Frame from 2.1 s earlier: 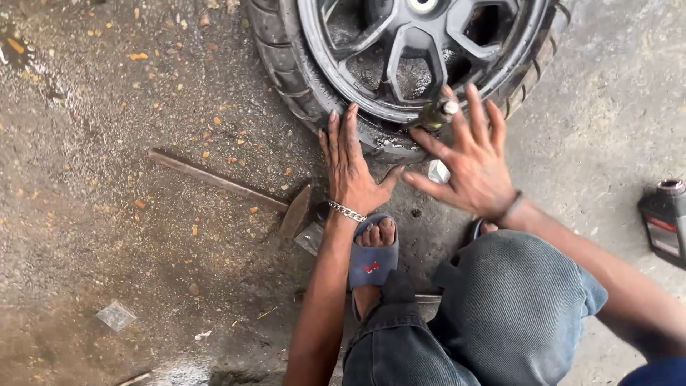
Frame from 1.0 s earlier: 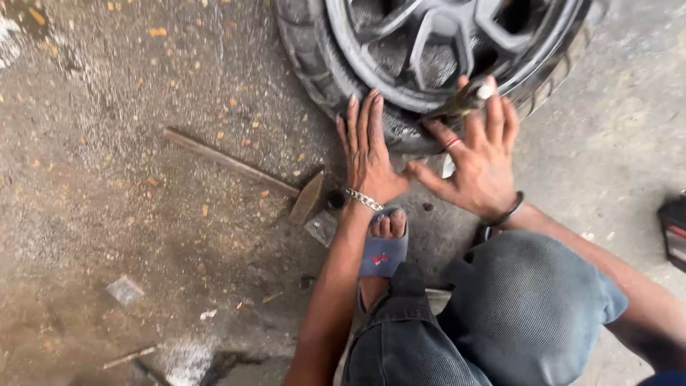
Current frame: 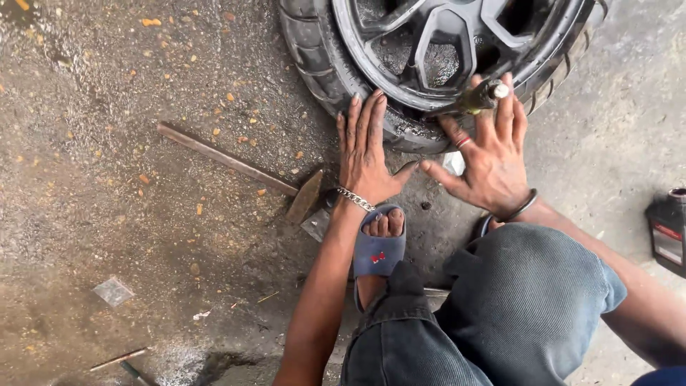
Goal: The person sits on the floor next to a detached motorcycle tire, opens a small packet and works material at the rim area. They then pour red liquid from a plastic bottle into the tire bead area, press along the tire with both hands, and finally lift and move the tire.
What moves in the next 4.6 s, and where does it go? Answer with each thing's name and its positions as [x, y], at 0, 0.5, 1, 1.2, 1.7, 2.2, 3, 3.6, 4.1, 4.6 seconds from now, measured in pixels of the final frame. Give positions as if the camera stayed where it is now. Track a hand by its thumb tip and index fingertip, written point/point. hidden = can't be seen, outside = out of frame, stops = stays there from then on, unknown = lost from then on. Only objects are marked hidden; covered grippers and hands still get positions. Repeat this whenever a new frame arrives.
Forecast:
right hand: [423, 164]/[437, 119] [416, 157]/[436, 115] [430, 153]/[456, 110] [426, 153]/[453, 105] [430, 154]/[472, 110] [418, 154]/[438, 113] [398, 170]/[405, 115] [436, 156]/[444, 118] [423, 158]/[440, 116] [418, 152]/[436, 109]

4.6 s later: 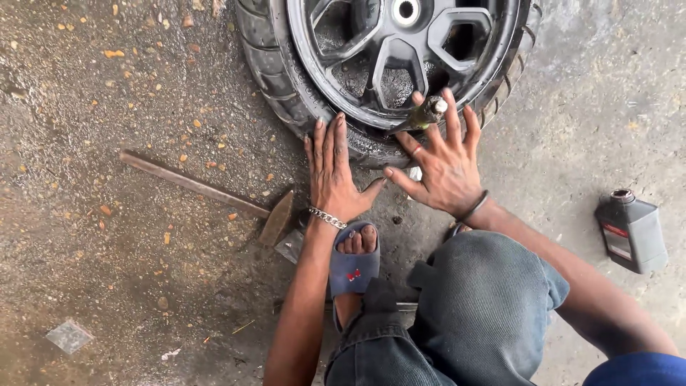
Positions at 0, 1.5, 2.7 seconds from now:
long screwdriver with green handle: [418, 118] [352, 111] [486, 194]
left hand: [385, 179]/[337, 118] [414, 200]/[412, 127] [377, 176]/[354, 130]
right hand: [385, 172]/[398, 132] [349, 124]/[353, 80] [566, 216]/[552, 210]

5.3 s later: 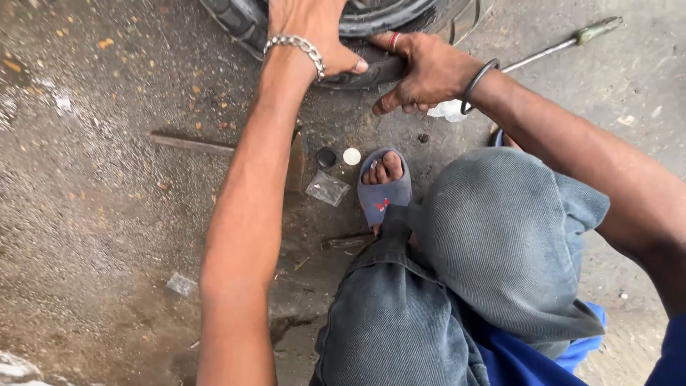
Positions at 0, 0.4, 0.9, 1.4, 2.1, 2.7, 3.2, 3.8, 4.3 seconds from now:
black motorcycle wheel with tire: [359, 13] [359, 13] [359, 13] [359, 13] [359, 13] [359, 13] outside outside outside
right hand: [382, 115]/[366, 41] [391, 128]/[355, 45] [555, 47]/[570, 48] [458, 85]/[436, 26] [372, 103]/[360, 50] [565, 44]/outside [418, 63]/outside [463, 67]/outside [324, 223]/[256, 30]

